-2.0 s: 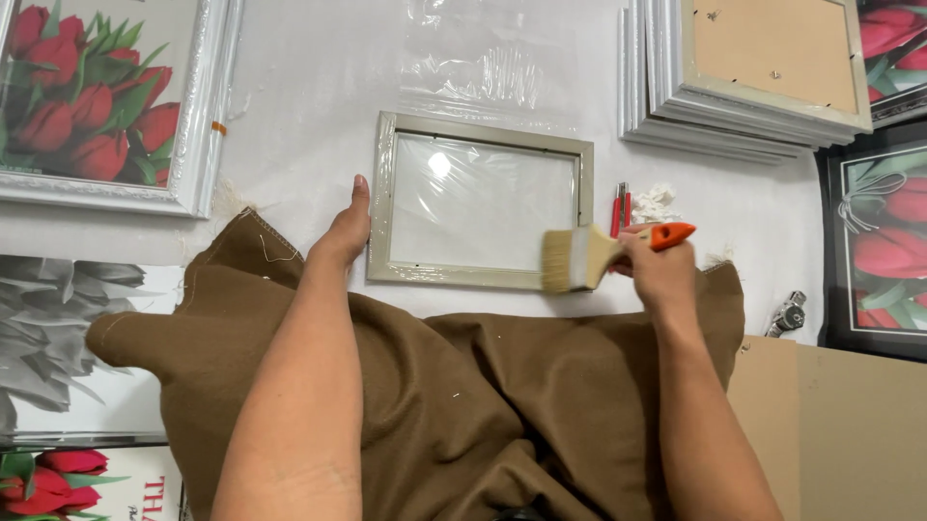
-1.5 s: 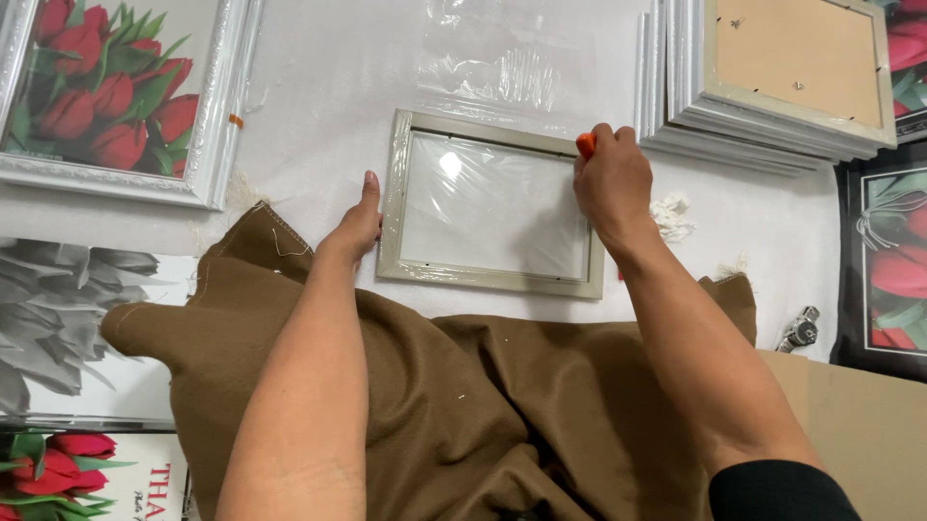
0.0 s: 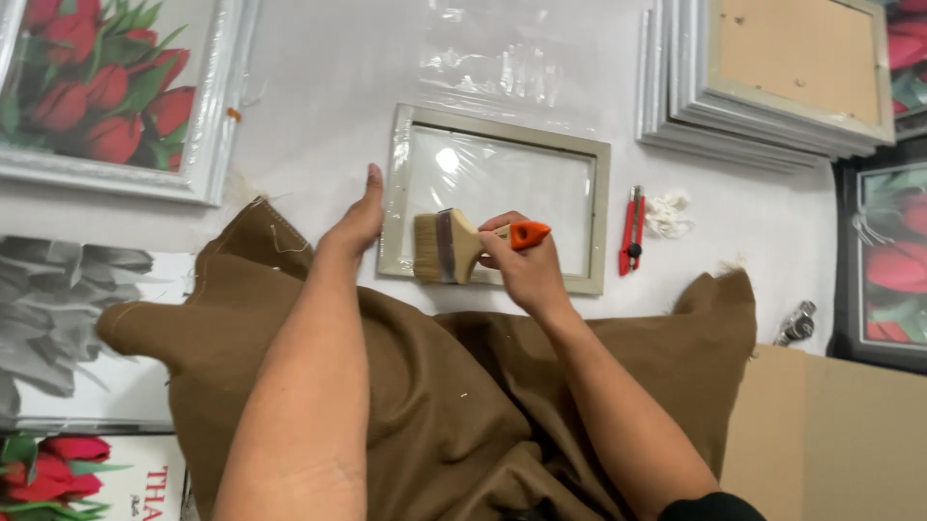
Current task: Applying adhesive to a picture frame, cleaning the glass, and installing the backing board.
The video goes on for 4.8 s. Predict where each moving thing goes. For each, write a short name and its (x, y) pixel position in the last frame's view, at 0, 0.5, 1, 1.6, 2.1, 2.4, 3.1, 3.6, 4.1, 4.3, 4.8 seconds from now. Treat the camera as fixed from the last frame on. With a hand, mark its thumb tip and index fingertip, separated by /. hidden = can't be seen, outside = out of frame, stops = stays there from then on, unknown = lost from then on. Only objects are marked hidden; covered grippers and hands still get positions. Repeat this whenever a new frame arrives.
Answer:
wide paintbrush with orange-tipped handle: (471, 243) (772, 220) (735, 228) stops
small crumpled white cloth: (668, 214) (668, 214) (668, 214) (691, 214) (709, 219) (549, 221) (520, 209) (526, 211) (530, 200) (534, 201) (514, 210)
left hand: (366, 162)/(383, 211) (375, 165)/(389, 216) (383, 165)/(395, 217) (382, 178)/(391, 224) (389, 182)/(371, 221) (544, 229)/(522, 175) (505, 216)/(513, 203) (520, 214)/(515, 203) (508, 193)/(515, 194) (522, 196)/(516, 189) (510, 206)/(505, 199)
right hand: (480, 237)/(481, 231) (832, 248)/(828, 262) (715, 240)/(709, 245) (689, 230)/(688, 226) (726, 228)/(720, 216) (567, 240)/(557, 220) (540, 201)/(523, 190) (547, 206)/(529, 183) (544, 196)/(532, 177) (543, 193)/(535, 179) (529, 205)/(515, 183)

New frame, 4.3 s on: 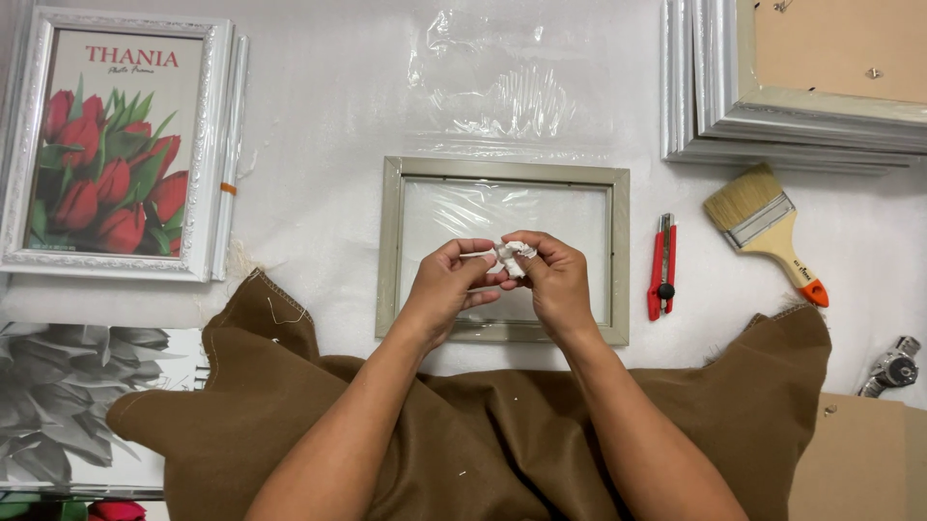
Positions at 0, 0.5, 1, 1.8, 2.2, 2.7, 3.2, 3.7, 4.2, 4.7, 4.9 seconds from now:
small crumpled white cloth: (511, 258) (491, 269) (493, 299) (555, 249) (419, 212) (594, 220) (584, 326) (570, 208) (548, 318) (552, 215) (536, 215)
left hand: (491, 261)/(490, 247) (484, 268)/(480, 258) (457, 255)/(454, 241) (381, 370)/(332, 281) (397, 374)/(338, 273) (397, 371)/(339, 272) (395, 365)/(334, 268) (403, 368)/(343, 269) (399, 366)/(342, 270) (394, 363)/(345, 270) (392, 366)/(342, 273)
right hand: (517, 252)/(506, 238) (502, 267)/(483, 247) (506, 312)/(502, 300) (568, 259)/(561, 251) (437, 231)/(423, 220) (610, 237)/(598, 228) (605, 347)/(588, 339) (585, 217)/(574, 213) (556, 331)/(555, 327) (553, 227)/(547, 224) (542, 225)/(538, 221)

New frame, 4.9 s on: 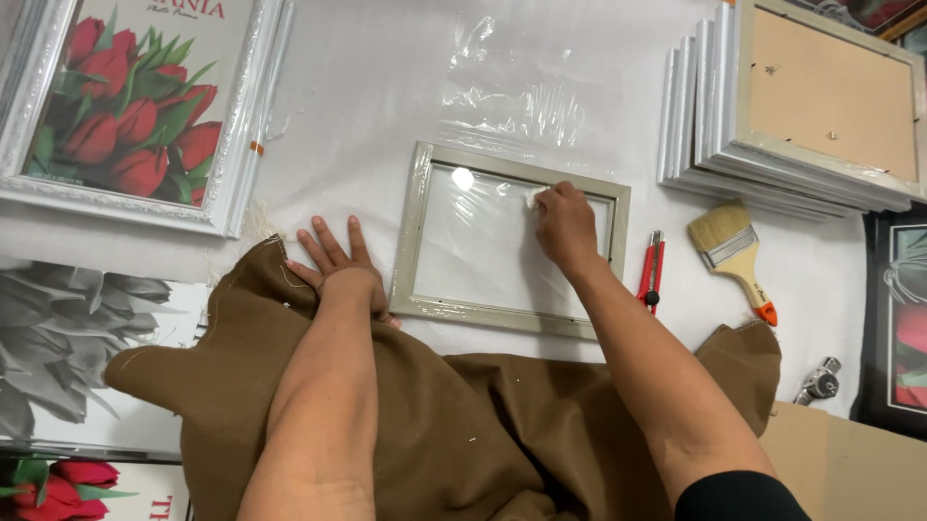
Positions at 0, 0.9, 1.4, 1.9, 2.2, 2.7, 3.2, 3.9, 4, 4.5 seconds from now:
small crumpled white cloth: (537, 198) (515, 185) (491, 294) (498, 179) (488, 239) (463, 200) (455, 259) (505, 274) (458, 266) (582, 273)
right hand: (543, 206)/(539, 203) (466, 226)/(506, 187) (442, 348)/(481, 295) (445, 213)/(489, 179) (441, 282)/(478, 240) (419, 239)/(454, 198) (409, 309)/(447, 259) (439, 312)/(491, 272) (402, 313)/(447, 267) (539, 293)/(574, 268)

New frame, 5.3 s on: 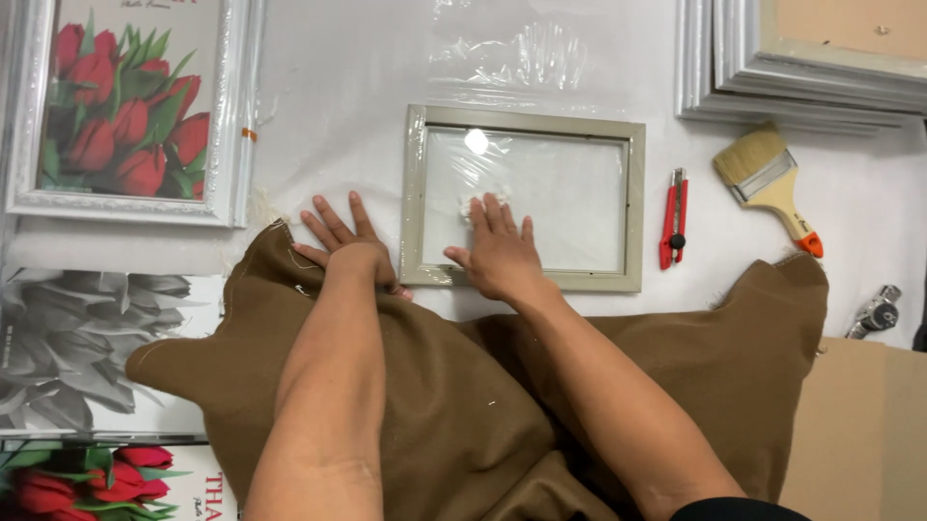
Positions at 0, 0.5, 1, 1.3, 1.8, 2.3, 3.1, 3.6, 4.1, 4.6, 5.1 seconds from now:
small crumpled white cloth: (485, 207) (578, 206) (485, 186) (609, 195) (449, 174) (552, 143) (601, 268) (599, 205) (597, 217) (540, 220) (518, 162)
left hand: (403, 294)/(349, 199) (402, 291)/(350, 199) (404, 294)/(348, 197) (403, 295)/(346, 197) (407, 296)/(348, 202) (399, 297)/(338, 200) (383, 268)/(358, 191) unknown
right hand: (446, 248)/(478, 204) (518, 241)/(567, 202) (448, 228)/(480, 183) (570, 226)/(603, 193) (413, 212)/(442, 174) (511, 180)/(545, 145) (562, 291)/(588, 258) (560, 222)/(588, 191) (556, 246)/(582, 208) (511, 246)/(531, 207) (482, 199)/(512, 155)

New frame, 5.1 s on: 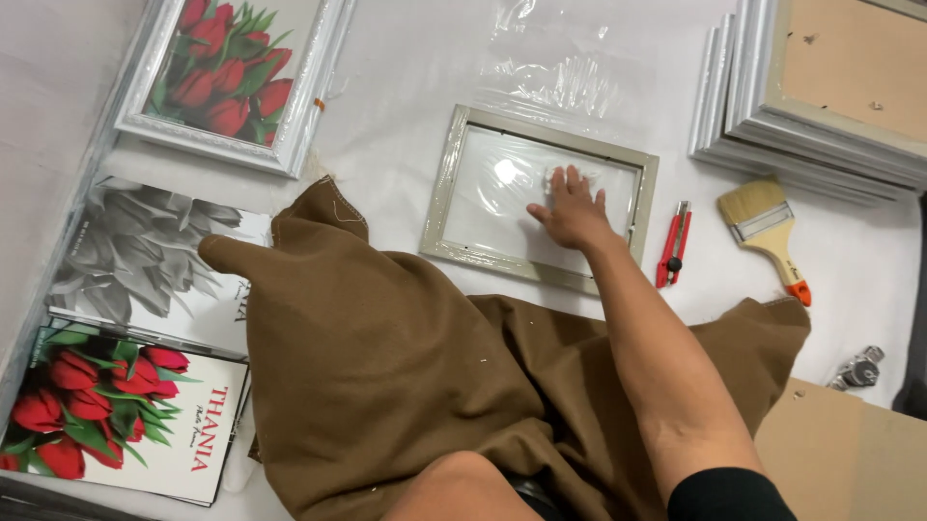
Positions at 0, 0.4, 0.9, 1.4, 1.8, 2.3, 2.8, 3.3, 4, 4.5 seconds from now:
small crumpled white cloth: (565, 181) (537, 248) (554, 194) (547, 248) (535, 228) (534, 199) (501, 219) (492, 179) (626, 277) (492, 226)
right hand: (529, 205)/(560, 176) (504, 275)/(530, 244) (518, 221)/(547, 186) (511, 278)/(539, 238) (498, 262)/(528, 221) (495, 226)/(525, 194) (459, 248)/(492, 214) (455, 203)/(486, 175) (580, 290)/(615, 269) (461, 258)/(490, 224)

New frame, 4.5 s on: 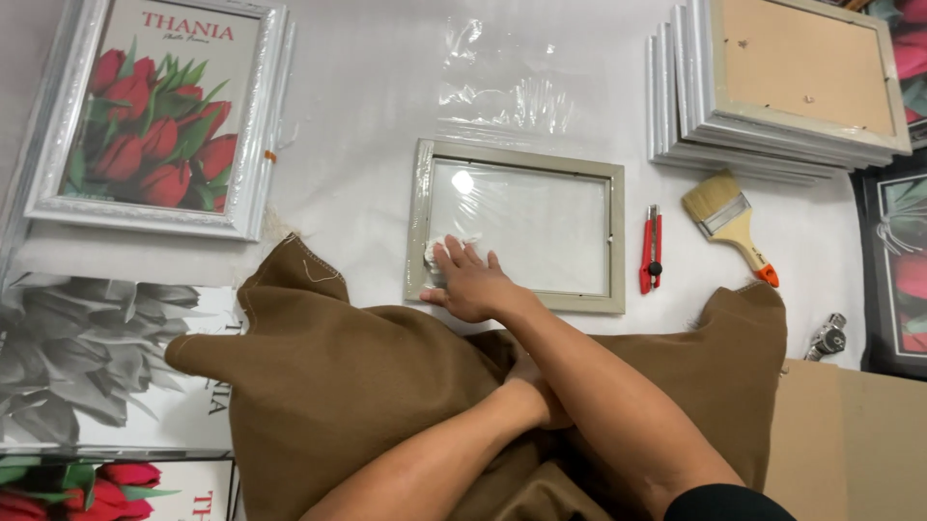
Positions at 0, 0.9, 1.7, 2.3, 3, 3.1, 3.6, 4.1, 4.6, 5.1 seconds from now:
small crumpled white cloth: (449, 252) (450, 228) (493, 221) (581, 220) (477, 191) (528, 192) (590, 207) (577, 256) (572, 192) (554, 257)
left hand: (591, 408)/(560, 392) (578, 411)/(558, 384) (586, 419)/(574, 395) (581, 418)/(542, 411) (577, 417)/(539, 405) (577, 421)/(540, 406) (582, 425)/(541, 413) (583, 421)/(545, 410) stops
right hand: (423, 293)/(446, 248) (422, 274)/(440, 224) (453, 259)/(484, 214) (542, 241)/(570, 214) (444, 221)/(469, 185) (493, 217)/(517, 179) (554, 231)/(580, 196) (543, 288)/(567, 247) (535, 225)/(559, 187) (522, 296)/(544, 249)

